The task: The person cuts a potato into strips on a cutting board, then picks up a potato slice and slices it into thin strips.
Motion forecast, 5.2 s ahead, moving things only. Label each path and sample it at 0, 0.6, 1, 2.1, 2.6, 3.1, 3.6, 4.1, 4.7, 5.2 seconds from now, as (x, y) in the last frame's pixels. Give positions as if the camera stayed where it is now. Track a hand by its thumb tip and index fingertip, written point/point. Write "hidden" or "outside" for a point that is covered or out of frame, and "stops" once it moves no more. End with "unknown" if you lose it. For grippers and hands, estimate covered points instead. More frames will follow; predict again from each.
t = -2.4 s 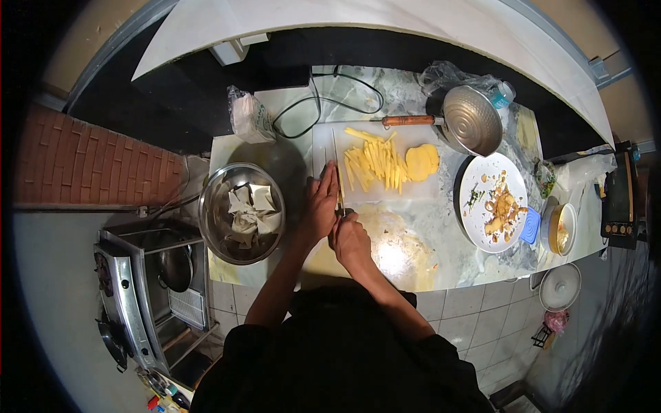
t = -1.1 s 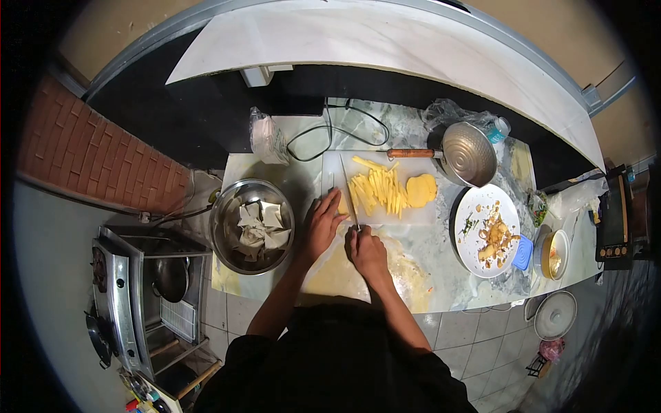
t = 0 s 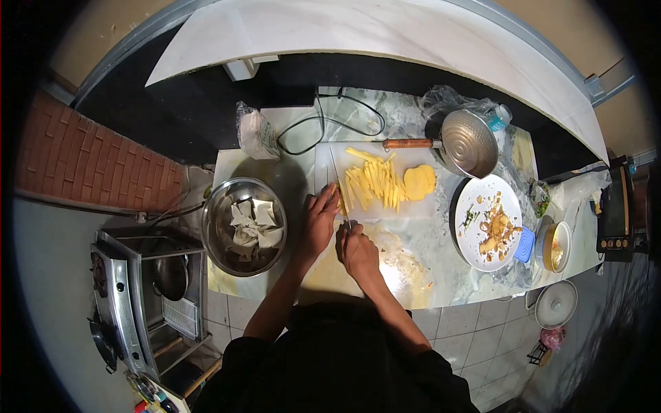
left hand: (336, 210)/(338, 193) (336, 209)/(338, 190) (337, 209)/(336, 189) (333, 210)/(335, 188) (336, 206)/(336, 187) (334, 199)/(333, 186) stops

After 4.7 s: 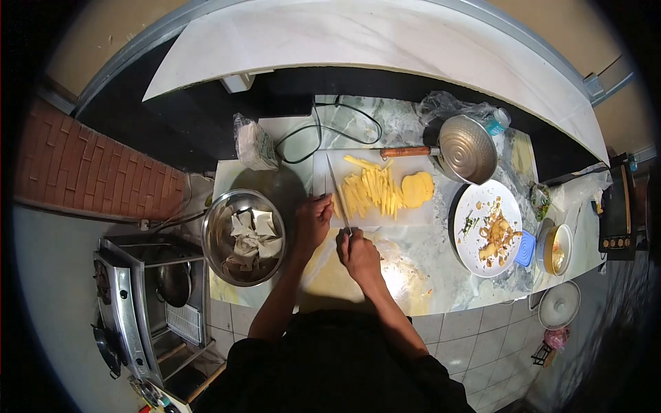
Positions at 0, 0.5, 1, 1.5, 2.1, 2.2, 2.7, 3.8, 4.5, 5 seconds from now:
kitchen knife: (344, 213) (341, 212) (340, 213) (349, 213) (363, 202) (369, 206) (419, 216) (446, 222) (344, 227) (346, 218)
stack of oval potato slices: (413, 191) (413, 191) (413, 191) (413, 191) (413, 191) (413, 191) (413, 191) (419, 188) (320, 212) (327, 210)
left hand: (329, 204)/(330, 195) (333, 206)/(334, 195) (333, 207)/(335, 198) (332, 206)/(335, 197) (337, 204)/(337, 193) (339, 204)/(339, 192) (392, 205)/(395, 184) (420, 199)/(420, 189) (314, 200)/(322, 196) (322, 197)/(325, 192)
right hand: (346, 236)/(354, 237) (342, 235)/(351, 237) (339, 234)/(350, 240) (352, 234)/(358, 235) (364, 225)/(369, 232) (370, 226)/(376, 235) (415, 237)/(417, 248) (439, 242)/(435, 255) (349, 255)/(355, 250) (348, 241)/(354, 240)

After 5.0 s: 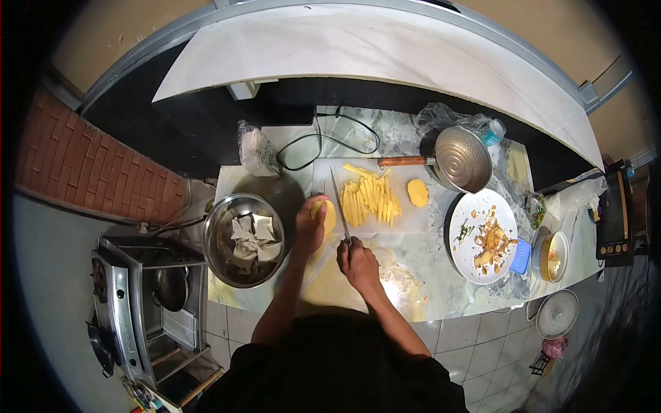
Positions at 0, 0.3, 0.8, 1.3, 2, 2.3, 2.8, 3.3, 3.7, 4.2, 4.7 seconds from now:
left hand: (321, 203)/(324, 199) (331, 201)/(331, 192) (336, 217)/(332, 200) (338, 226)/(336, 206) (337, 227)/(337, 206) (336, 227)/(336, 207) (335, 227)/(335, 205) (335, 224)/(335, 204) (336, 225)/(336, 203) (336, 223)/(334, 201) (332, 221)/(332, 200)

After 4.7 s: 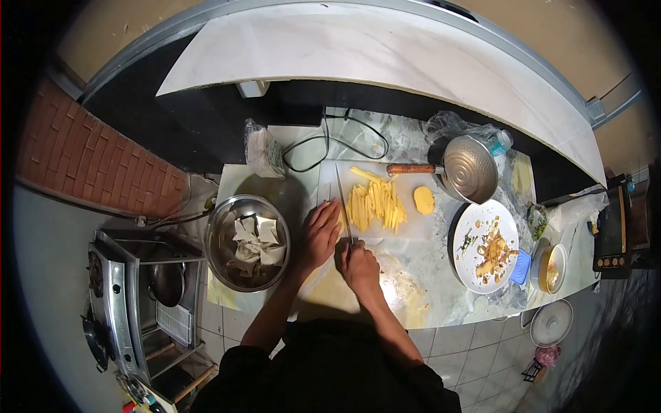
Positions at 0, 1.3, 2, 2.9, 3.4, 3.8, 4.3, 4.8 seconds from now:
right hand: (347, 246)/(355, 250) (347, 248)/(357, 251) (340, 251)/(352, 250) (343, 252)/(355, 252) (337, 252)/(349, 249) (332, 253)/(345, 253) (336, 248)/(350, 248) (352, 239)/(357, 243)

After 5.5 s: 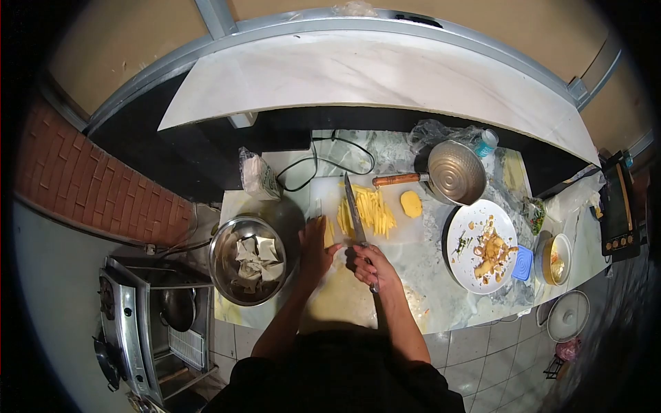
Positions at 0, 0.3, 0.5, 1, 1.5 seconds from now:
kitchen knife: (359, 232) (360, 231) (360, 230) (360, 234) (341, 234)
left hand: (342, 247)/(324, 217) (338, 241)/(324, 213) (336, 237)/(321, 211) (328, 230)/(319, 216) (322, 229)/(318, 215)
right hand: (357, 244)/(364, 253) (357, 248)/(363, 256) (352, 248)/(355, 257) (355, 247)/(361, 259) (340, 256)/(344, 260)

